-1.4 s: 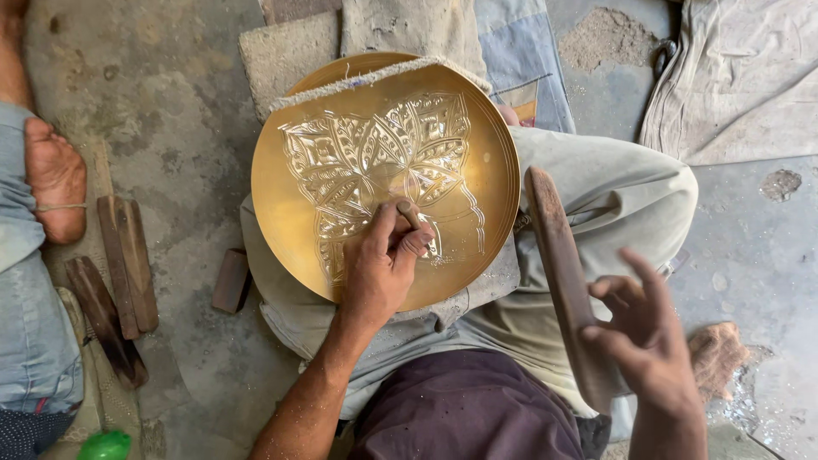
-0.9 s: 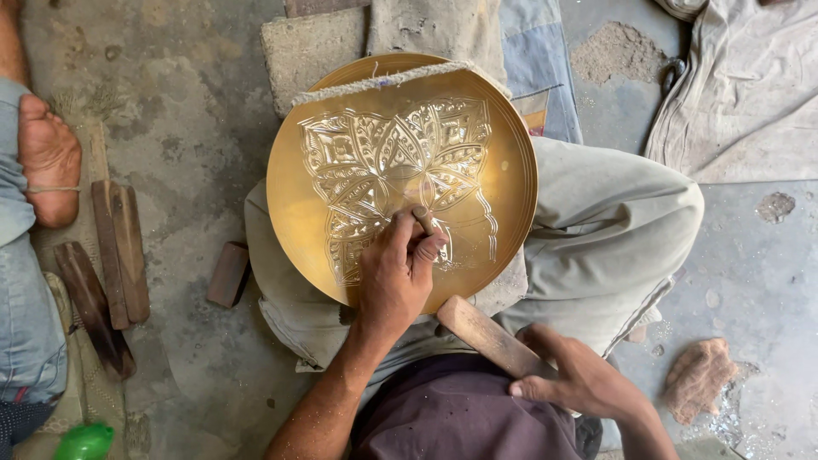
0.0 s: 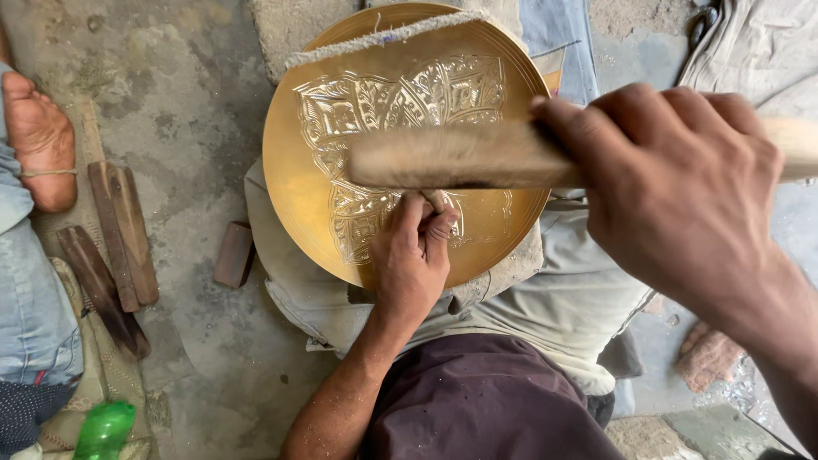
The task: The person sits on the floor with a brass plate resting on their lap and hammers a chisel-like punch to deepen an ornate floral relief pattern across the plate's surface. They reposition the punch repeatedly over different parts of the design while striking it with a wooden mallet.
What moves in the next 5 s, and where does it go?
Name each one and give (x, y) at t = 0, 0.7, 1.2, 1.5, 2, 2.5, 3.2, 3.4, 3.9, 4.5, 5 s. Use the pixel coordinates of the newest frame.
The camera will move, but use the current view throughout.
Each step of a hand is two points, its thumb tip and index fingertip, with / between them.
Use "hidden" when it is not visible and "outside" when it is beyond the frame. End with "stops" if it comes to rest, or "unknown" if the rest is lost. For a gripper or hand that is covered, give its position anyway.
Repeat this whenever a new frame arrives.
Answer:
wooden mallet stick: (588, 152) (629, 217) (634, 272) (659, 252) (660, 209) (658, 152) (617, 147) (598, 146) (526, 161) (618, 163) (633, 126)
small metal chisel punch: (435, 202) (473, 208) (506, 229) (507, 222) (454, 189) (460, 190) (448, 191) (437, 199) (429, 200) (418, 201) (434, 185)
left hand: (456, 208)/(439, 205) (488, 225)/(482, 202) (485, 235)/(519, 220) (485, 230)/(518, 209) (462, 210)/(461, 173) (463, 207)/(462, 179) (456, 205)/(452, 178) (448, 208)/(436, 181) (430, 227)/(414, 228) (440, 206)/(427, 203) (449, 198)/(434, 171)
right hand: (579, 155)/(552, 113) (631, 219)/(640, 181) (618, 275)/(644, 253) (624, 266)/(653, 244) (628, 248)/(663, 214) (622, 187)/(640, 145) (620, 152)/(616, 120) (597, 134)/(597, 118) (508, 132)/(499, 116) (622, 148)/(621, 123) (612, 186)/(659, 106)

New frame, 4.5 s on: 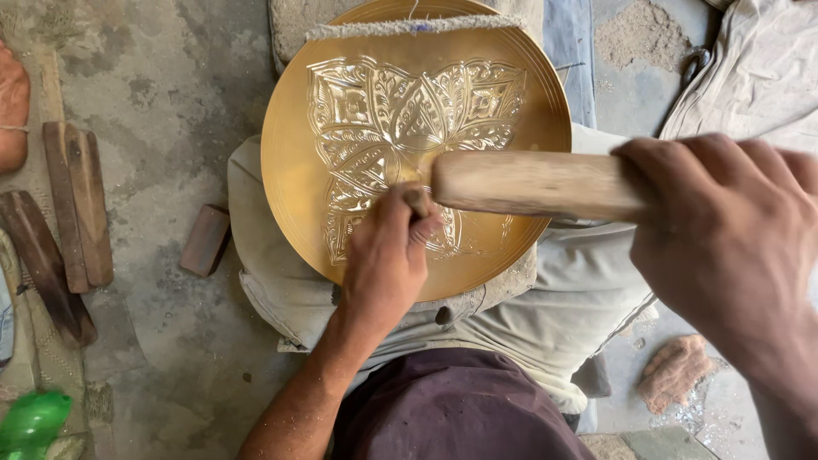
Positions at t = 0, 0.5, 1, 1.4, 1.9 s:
wooden mallet stick: (633, 188) (644, 152) (602, 140) (598, 158) (634, 217)
small metal chisel punch: (419, 204) (438, 190) (428, 197) (432, 201) (469, 201)
left hand: (442, 212)/(429, 208) (452, 206)/(439, 175) (450, 215)/(434, 191) (453, 216)/(436, 203) (473, 222)/(472, 195)
right hand: (638, 174)/(641, 148) (617, 210)/(672, 136) (589, 165)/(607, 120) (605, 156)/(602, 116) (650, 228)/(646, 190)

